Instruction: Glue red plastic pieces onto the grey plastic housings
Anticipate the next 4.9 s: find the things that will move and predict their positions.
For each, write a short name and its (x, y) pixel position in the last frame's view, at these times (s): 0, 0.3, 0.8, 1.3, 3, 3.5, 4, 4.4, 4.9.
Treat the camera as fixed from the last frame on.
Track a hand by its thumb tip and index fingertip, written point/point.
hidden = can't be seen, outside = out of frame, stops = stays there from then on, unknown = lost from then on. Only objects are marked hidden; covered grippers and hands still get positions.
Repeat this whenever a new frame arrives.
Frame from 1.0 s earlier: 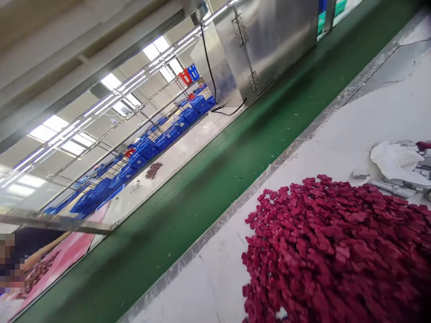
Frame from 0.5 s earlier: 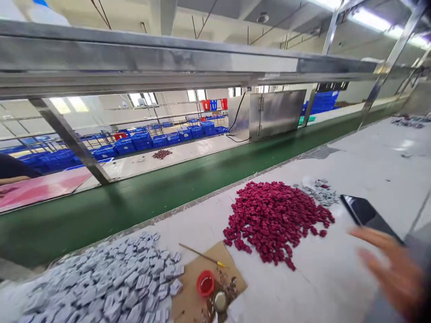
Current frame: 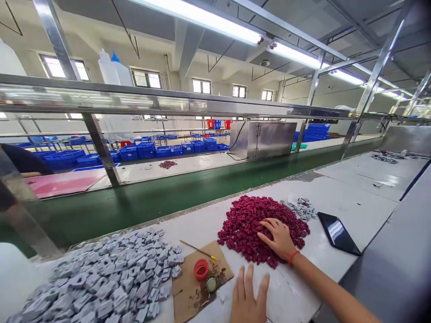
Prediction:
red plastic piece: hidden hidden hidden hidden hidden (260, 265) (212, 322) (227, 301) (214, 277)
right hand: (259, 233)/(260, 224) (272, 232)/(268, 222) (272, 237)/(270, 228) (299, 253)/(297, 241) (257, 289)/(258, 282) (258, 269)/(258, 262) outside/(214, 315) (231, 305)/(224, 294) (221, 280)/(212, 274)

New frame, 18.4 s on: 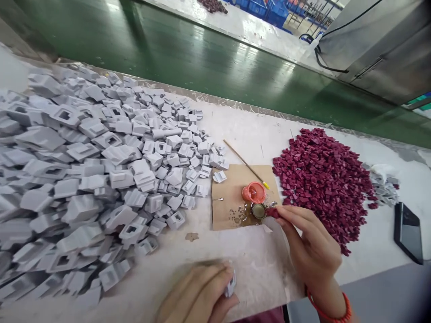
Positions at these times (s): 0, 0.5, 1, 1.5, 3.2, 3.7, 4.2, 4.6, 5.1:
grey plastic housing: hidden hidden (228, 278) (221, 272) (244, 83) (231, 73) stops
red plastic piece: (272, 212) (266, 211) (266, 211) (236, 275) hidden (238, 79) stops
grey plastic housing: hidden hidden hidden hidden hidden (152, 250) (198, 263) (231, 272) (230, 267)
red plastic piece: hidden hidden hidden hidden hidden hidden (300, 247) (271, 210) (261, 211)
right hand: (281, 221)/(280, 209) (276, 217)/(266, 210) (274, 218)/(265, 210) (252, 279)/(246, 277) (314, 215)/(303, 205) unknown

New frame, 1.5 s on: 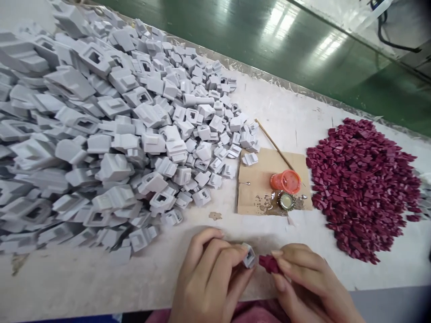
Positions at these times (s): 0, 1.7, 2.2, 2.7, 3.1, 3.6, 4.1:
grey plastic housing: (249, 257) (297, 46) (298, 20) stops
red plastic piece: (269, 264) hidden (304, 29) stops
grey plastic housing: hidden hidden (182, 223) (226, 244) (259, 259) (258, 254) (256, 251)
red plastic piece: hidden hidden hidden (360, 252) (315, 204) (297, 203) (306, 217)
left hand: (244, 256)/(246, 260) (323, 46)/(315, 34) (167, 242)/(178, 222) unknown
right hand: (281, 270)/(280, 268) (355, 217)/(340, 204) unknown

